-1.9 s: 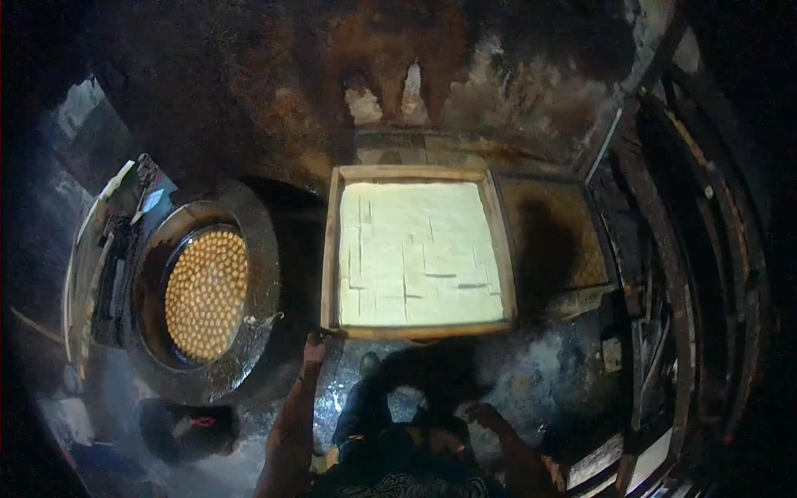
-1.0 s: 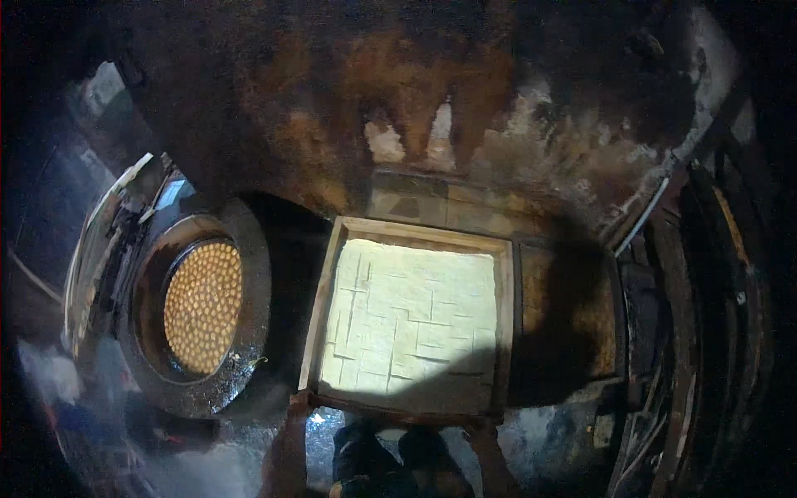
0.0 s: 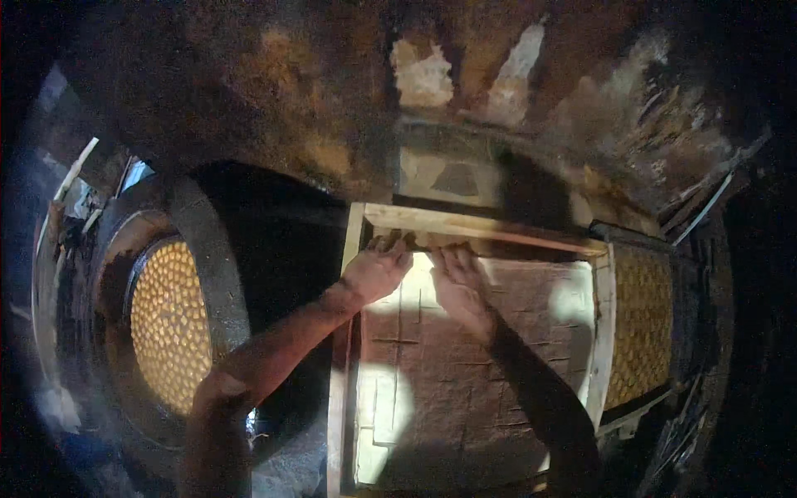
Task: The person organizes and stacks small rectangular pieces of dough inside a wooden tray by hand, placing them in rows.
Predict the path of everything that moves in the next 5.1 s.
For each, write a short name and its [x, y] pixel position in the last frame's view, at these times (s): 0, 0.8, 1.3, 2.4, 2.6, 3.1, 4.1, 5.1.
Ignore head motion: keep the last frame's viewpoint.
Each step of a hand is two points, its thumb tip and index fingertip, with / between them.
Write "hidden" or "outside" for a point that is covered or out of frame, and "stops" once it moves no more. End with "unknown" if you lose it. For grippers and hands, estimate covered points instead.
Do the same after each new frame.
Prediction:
bunch of white dough pieces: [417, 261] [417, 268] [422, 270] [418, 269] [434, 280] [419, 273] [402, 279] [406, 302]
left hand: [404, 268]/[401, 247] [407, 275]/[409, 255] [398, 267]/[394, 258] [392, 264]/[404, 253] [432, 292]/[434, 272] [383, 274]/[393, 253] [377, 291]/[392, 265] [380, 296]/[394, 278]
right hand: [431, 270]/[435, 247] [426, 279]/[430, 257] [437, 285]/[435, 259] [443, 293]/[442, 264] [463, 293]/[454, 265] [453, 270]/[454, 254] [403, 298]/[406, 273] [405, 316]/[409, 280]

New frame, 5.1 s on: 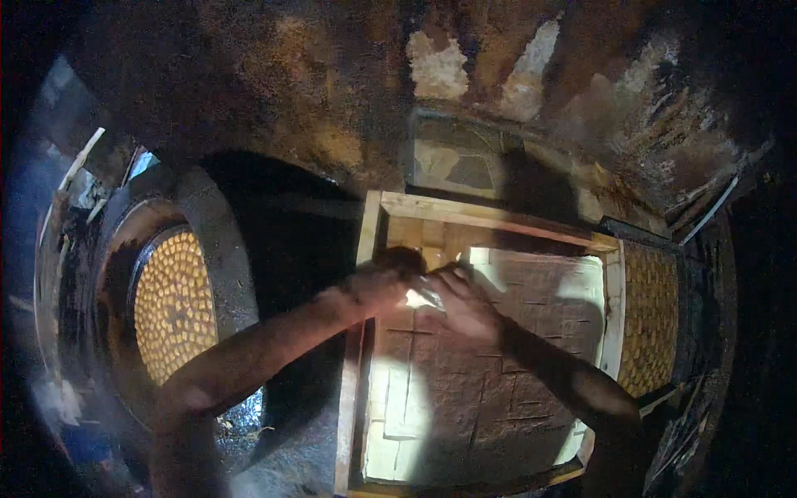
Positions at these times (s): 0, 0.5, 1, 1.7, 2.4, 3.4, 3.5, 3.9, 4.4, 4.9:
bunch of white dough pieces: [423, 294] [429, 290] [426, 296] [428, 292] [427, 318] [433, 318] [434, 321] [434, 325] [437, 327] [433, 278]
left hand: [397, 288]/[412, 269] [414, 302]/[425, 265] [401, 311]/[426, 260] [417, 300]/[426, 265] [421, 333]/[415, 285] [427, 342]/[440, 293] [426, 343]/[438, 295] [427, 349]/[441, 300] [411, 332]/[428, 291] [413, 296]/[424, 250]
right hand: [422, 308]/[427, 271] [422, 310]/[422, 278] [427, 318]/[424, 280] [435, 306]/[432, 277] [425, 334]/[434, 292] [432, 345]/[441, 299] [433, 348]/[441, 303] [434, 342]/[442, 303] [446, 324]/[439, 309] [431, 301]/[440, 247]

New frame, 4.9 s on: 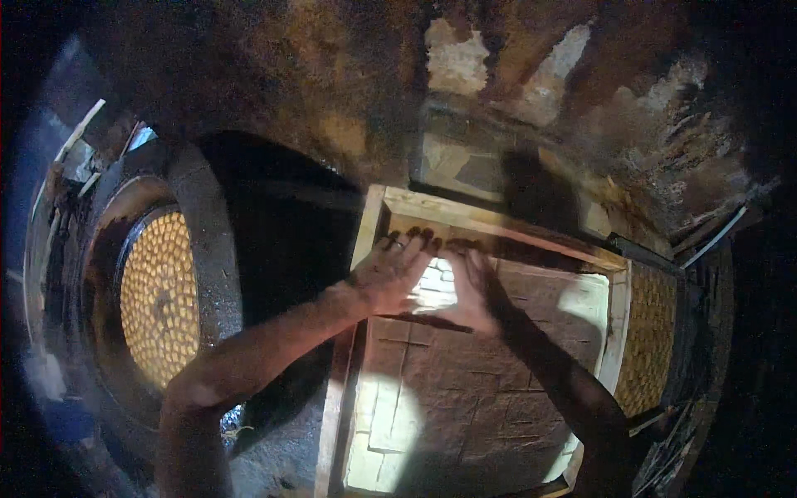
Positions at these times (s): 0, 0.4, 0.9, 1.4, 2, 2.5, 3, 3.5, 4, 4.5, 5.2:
bunch of white dough pieces: [433, 284] [431, 282] [412, 274] [422, 281] [440, 281] [430, 287] stops
bunch of white dough pieces: hidden hidden hidden hidden hidden [420, 328] [422, 322] [421, 328] [430, 346] [425, 354] [414, 351]
left hand: [410, 300]/[426, 253] [410, 297]/[429, 253] [380, 287]/[394, 252] [407, 303]/[419, 240] [437, 301]/[450, 255] [407, 343]/[406, 315] [416, 335]/[420, 312] [418, 335]/[419, 316] [422, 359]/[415, 333] [421, 365]/[417, 330] [380, 356]/[396, 329]
right hand: [428, 307]/[443, 251] [431, 313]/[441, 256] [396, 300]/[411, 246] [452, 311]/[457, 241] [455, 312]/[459, 260] [438, 340]/[446, 322] [433, 343]/[433, 321] [425, 337]/[422, 316] [441, 362]/[439, 339] [425, 362]/[432, 334] [412, 367]/[416, 333]

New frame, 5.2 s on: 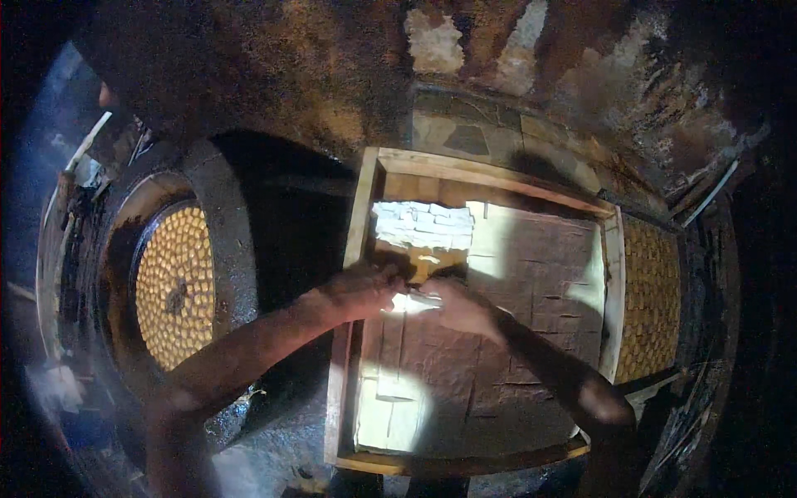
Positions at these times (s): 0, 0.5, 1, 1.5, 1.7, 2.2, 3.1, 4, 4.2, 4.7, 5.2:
bunch of white dough pieces: [417, 301] [413, 300] [414, 309] [420, 317] [413, 322] [422, 333] [407, 344] [416, 356] [416, 356] [413, 280] [416, 278]
left hand: [385, 308]/[398, 280] [391, 308]/[404, 278] [397, 310]/[411, 285] [410, 322]/[419, 289] [397, 334]/[401, 301] [403, 350]/[405, 309] [410, 358]/[401, 316] [420, 374]/[425, 339] [419, 368]/[420, 340] [411, 310]/[417, 272] [383, 366]/[391, 340]
right hand: [416, 316]/[419, 287] [413, 316]/[413, 288] [418, 324]/[419, 293] [427, 327]/[434, 290] [421, 334]/[421, 304] [425, 338]/[429, 312] [415, 359]/[424, 322] [422, 381]/[419, 336] [424, 375]/[422, 337] [427, 302]/[421, 263] [429, 369]/[428, 341]

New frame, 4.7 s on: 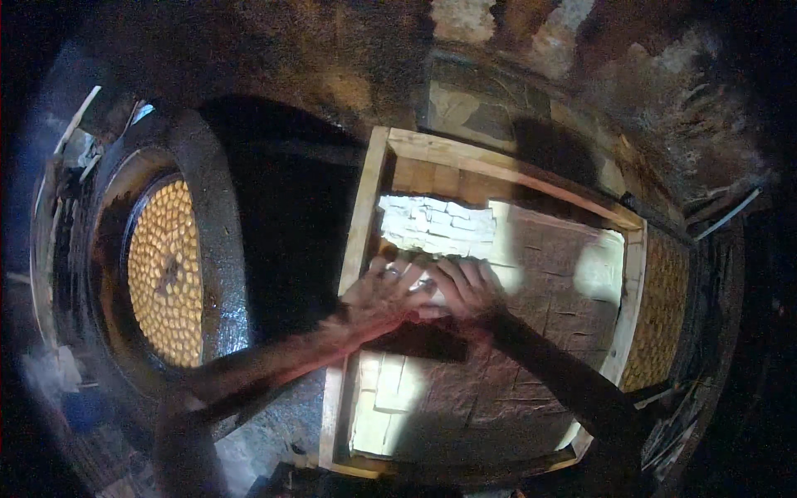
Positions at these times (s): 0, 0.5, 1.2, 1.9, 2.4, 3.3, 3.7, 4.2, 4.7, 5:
bunch of white dough pieces: hidden [415, 361] [416, 359] [405, 385] [415, 378] [411, 381] [407, 395] [402, 392] [408, 400] [411, 401]
left hand: [421, 317]/[431, 278] [386, 372]/[396, 347] [380, 342]/[404, 334] [405, 389]/[410, 372] [382, 382]/[397, 357] [394, 381]/[404, 356] [392, 396]/[395, 374] [385, 399]/[391, 369] [384, 410]/[394, 378] [388, 405]/[395, 378]
right hand: [438, 308]/[435, 266] [433, 376]/[435, 348] [418, 378]/[422, 345] [419, 395]/[419, 369] [420, 391]/[419, 365] [416, 394]/[421, 365] [406, 405]/[412, 376] [401, 409]/[405, 367] [404, 421]/[404, 376] [404, 422]/[406, 379]

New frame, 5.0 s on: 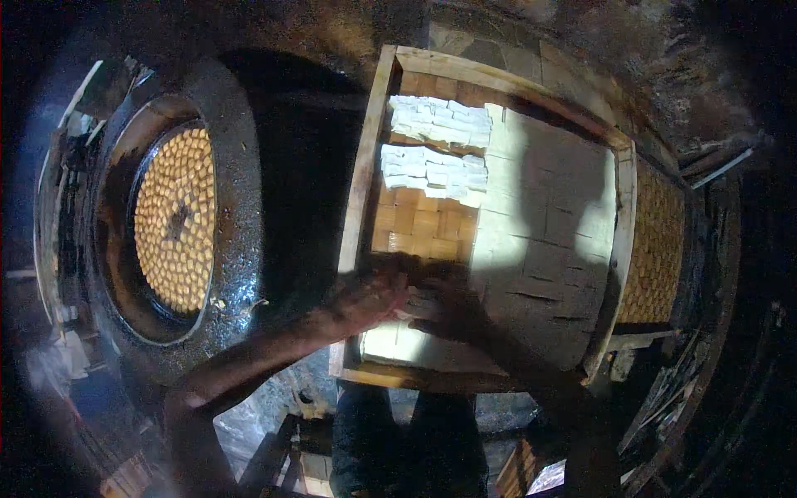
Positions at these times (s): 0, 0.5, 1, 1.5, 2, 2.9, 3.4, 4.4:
bunch of white dough pieces: [418, 303] [420, 291] [409, 317] [414, 327] [416, 330] [419, 338] [417, 310] [433, 236]
left hand: [395, 308]/[402, 278] [410, 291]/[418, 282] [400, 326]/[405, 285] [399, 341]/[400, 303] [395, 335]/[398, 301] [409, 331]/[411, 324] [413, 306]/[416, 286] [424, 252]/[426, 216]
right hand: [413, 327]/[413, 278] [416, 312]/[419, 276] [409, 338]/[412, 290] [413, 351]/[409, 291] [416, 353]/[407, 296] [418, 357]/[414, 307] [422, 328]/[418, 285] [445, 255]/[438, 214]

